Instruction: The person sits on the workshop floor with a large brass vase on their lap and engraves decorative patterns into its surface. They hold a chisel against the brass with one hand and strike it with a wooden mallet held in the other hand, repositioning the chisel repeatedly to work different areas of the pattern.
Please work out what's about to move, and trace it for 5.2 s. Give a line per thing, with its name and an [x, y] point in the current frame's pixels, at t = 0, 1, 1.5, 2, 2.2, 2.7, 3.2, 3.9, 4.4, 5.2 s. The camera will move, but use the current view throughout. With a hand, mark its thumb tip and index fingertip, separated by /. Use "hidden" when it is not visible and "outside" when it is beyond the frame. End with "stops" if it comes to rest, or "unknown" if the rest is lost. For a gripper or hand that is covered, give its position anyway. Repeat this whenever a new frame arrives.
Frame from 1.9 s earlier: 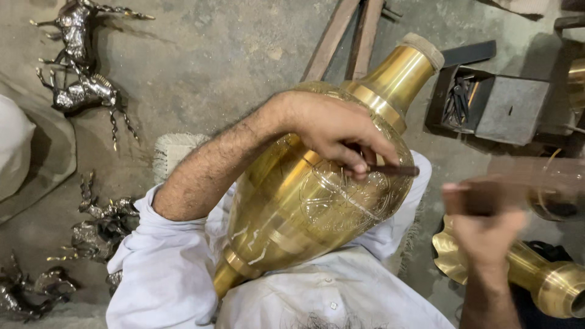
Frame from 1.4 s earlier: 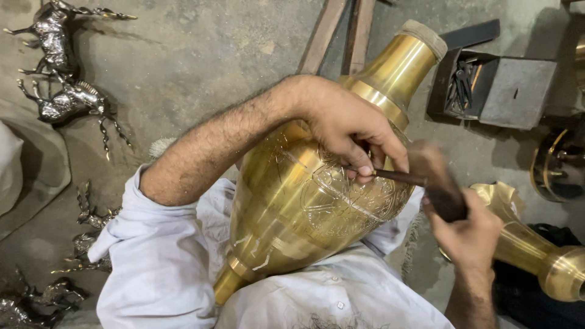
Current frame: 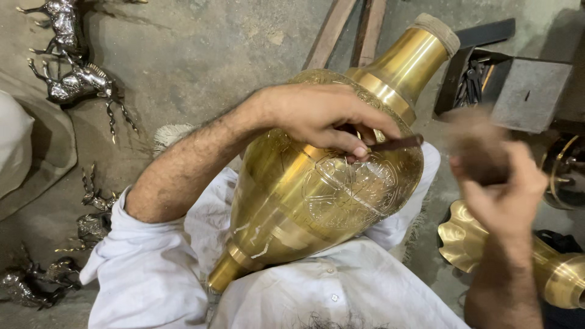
dark metal chisel: [388, 145] [373, 114] [335, 115] [375, 111] [379, 118] [395, 124] [398, 125] [365, 106] [332, 118] [320, 132]
wooden mallet: [478, 148] [495, 63] [412, 104] [537, 60] [494, 49] [483, 47] [532, 66] [444, 40] [367, 26] [297, 92]
left hand: [367, 159]/[402, 140] [358, 139]/[378, 108] [337, 133]/[342, 104] [363, 138]/[379, 103] [370, 142]/[381, 105] [378, 145]/[408, 116] [381, 147]/[405, 113] [363, 132]/[363, 98] [341, 140]/[330, 116] [333, 147]/[321, 139]
right hand: [456, 164]/[476, 161] [462, 122]/[484, 101] [446, 125]/[464, 94] [476, 97]/[496, 80] [481, 104]/[498, 85] [470, 117]/[489, 82] [488, 127]/[515, 101] [482, 77]/[492, 32] [423, 61]/[400, 25] [354, 76]/[339, 40]

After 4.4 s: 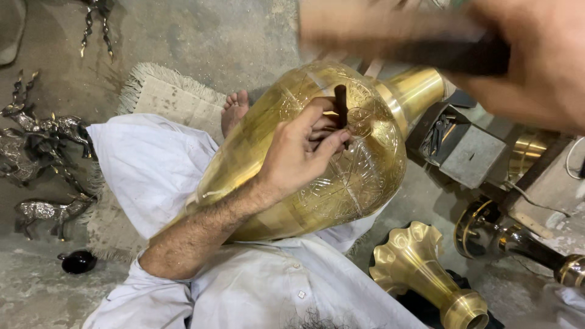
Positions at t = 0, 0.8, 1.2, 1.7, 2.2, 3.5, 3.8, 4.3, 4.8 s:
dark metal chisel: [342, 111] [324, 121] [336, 119] [336, 115] [363, 115] [382, 121] [376, 112] [319, 117] [350, 117]
wooden mallet: [407, 38] [330, 70] [337, 31] [417, 36] [403, 69] [438, 98] [477, 113] [425, 143] [424, 160]
left hand: [343, 134]/[341, 109] [331, 140]/[322, 128] [338, 143]/[334, 118] [338, 138]/[337, 119] [356, 136]/[363, 111] [377, 142]/[392, 114] [375, 132]/[393, 99] [324, 136]/[326, 113] [345, 139]/[352, 108]
right hand: [441, 86]/[434, 48] [389, 74]/[388, 37] [405, 77]/[406, 28] [405, 68]/[413, 33] [442, 99]/[456, 62] [451, 131]/[474, 101] [455, 155]/[481, 136] [444, 175]/[466, 146] [440, 196]/[460, 168]

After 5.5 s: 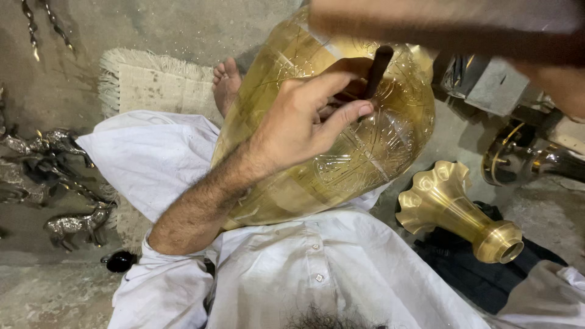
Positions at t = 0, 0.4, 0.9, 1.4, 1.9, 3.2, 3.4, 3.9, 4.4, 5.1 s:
dark metal chisel: [375, 80] [414, 99] [402, 158] [418, 139] [406, 161] [348, 70] [357, 72] [401, 92] [399, 141] [408, 136]
wooden mallet: [448, 26] [484, 70] [501, 209] [437, 161] [466, 193] [420, 6] [405, 17] [502, 93] [515, 201] [443, 164]
left hand: [364, 110]/[367, 87] [395, 123]/[426, 92] [376, 156]/[405, 158] [386, 149]/[439, 145] [378, 160]/[417, 166] [344, 95]/[348, 71] [349, 99]/[354, 66] [375, 113]/[408, 81] [373, 139]/[410, 138] [377, 142]/[419, 142]
right hand: [477, 71]/[479, 31] [497, 126]/[527, 82] [450, 185]/[486, 190] [419, 178]/[444, 169] [444, 189]/[456, 184] [468, 38]/outside [459, 57]/[464, 8] [478, 121]/[508, 105] [458, 172]/[466, 176] [426, 185]/[458, 176]

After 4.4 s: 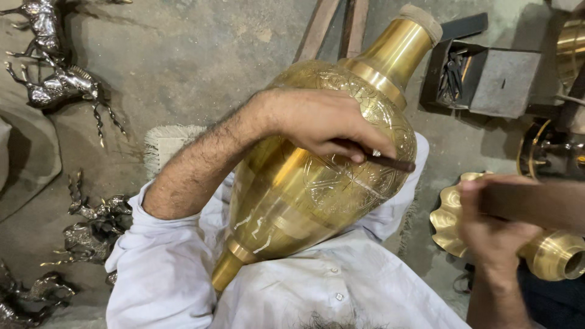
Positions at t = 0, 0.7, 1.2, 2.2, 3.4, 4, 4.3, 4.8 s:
dark metal chisel: [384, 162] [389, 157] [384, 174] [334, 107] [299, 99] [364, 129] [359, 125] [308, 121]
wooden mallet: [530, 203] [452, 177] [458, 209] [472, 31] [412, 32] [511, 105] [506, 78] [356, 63]
left hand: [360, 164]/[393, 157] [363, 166]/[402, 160] [358, 176]/[396, 179] [328, 128]/[327, 96] [306, 123]/[302, 93] [348, 146]/[376, 117] [345, 144]/[365, 111] [319, 140]/[311, 124]
right hand: [465, 183]/[472, 185] [440, 200]/[471, 187] [447, 200]/[472, 185] [492, 105]/[490, 66] [433, 91]/[446, 26] [458, 152]/[488, 131] [472, 144]/[480, 109] [419, 60]/[389, 21]

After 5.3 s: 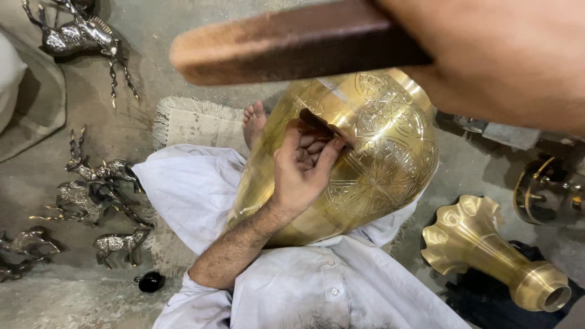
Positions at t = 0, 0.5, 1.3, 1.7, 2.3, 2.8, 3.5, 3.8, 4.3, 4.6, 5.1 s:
dark metal chisel: [324, 126] [343, 116] [398, 149] [417, 128] [423, 143] [412, 116] [343, 116] [342, 119] [361, 103] [395, 106] [418, 151]
wooden mallet: [302, 44] [393, 66] [556, 159] [454, 155] [488, 159] [497, 105] [407, 63] [372, 18] [408, 45] [484, 69] [508, 176]
left hand: [335, 142]/[323, 127] [344, 134]/[343, 114] [372, 155]/[413, 139] [396, 145]/[435, 120] [396, 154]/[431, 143] [393, 135]/[425, 102] [354, 133]/[345, 118] [351, 137]/[341, 117] [360, 125]/[364, 98] [384, 130]/[400, 95] [387, 157]/[425, 147]
right hand: [399, 59]/[376, 19] [466, 82]/[448, 36] [479, 183]/[503, 177] [444, 185]/[475, 169] [480, 187]/[498, 177] [493, 134]/[501, 115] [475, 85]/[460, 49] [431, 53]/[429, 19] [456, 73]/[457, 34] [482, 117]/[504, 68] [455, 187]/[490, 177]

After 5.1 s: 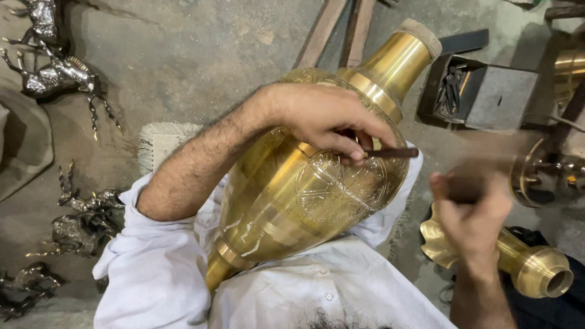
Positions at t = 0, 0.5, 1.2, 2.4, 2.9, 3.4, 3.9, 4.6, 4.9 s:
dark metal chisel: [386, 154] [388, 156] [194, 100] [166, 193] [258, 143] [279, 132] [319, 116] [346, 124] [341, 128]
wooden mallet: [484, 166] [449, 169] [414, 172] [403, 178] [413, 182] [489, 130] [462, 144] [456, 74] [435, 73]
left hand: [357, 162]/[393, 148] [359, 161]/[384, 159] [218, 107]/[208, 87] [188, 188]/[171, 171] [273, 153]/[270, 135] [293, 145]/[284, 122] [321, 137]/[325, 101] [339, 152]/[349, 112] [335, 156]/[344, 117]
right hand: [436, 182]/[468, 169] [428, 192]/[446, 187] [384, 180]/[393, 174] [378, 174]/[382, 172] [413, 171]/[398, 174] [445, 169]/[458, 158] [440, 185]/[458, 165] [480, 115]/[496, 90] [462, 117]/[473, 69]

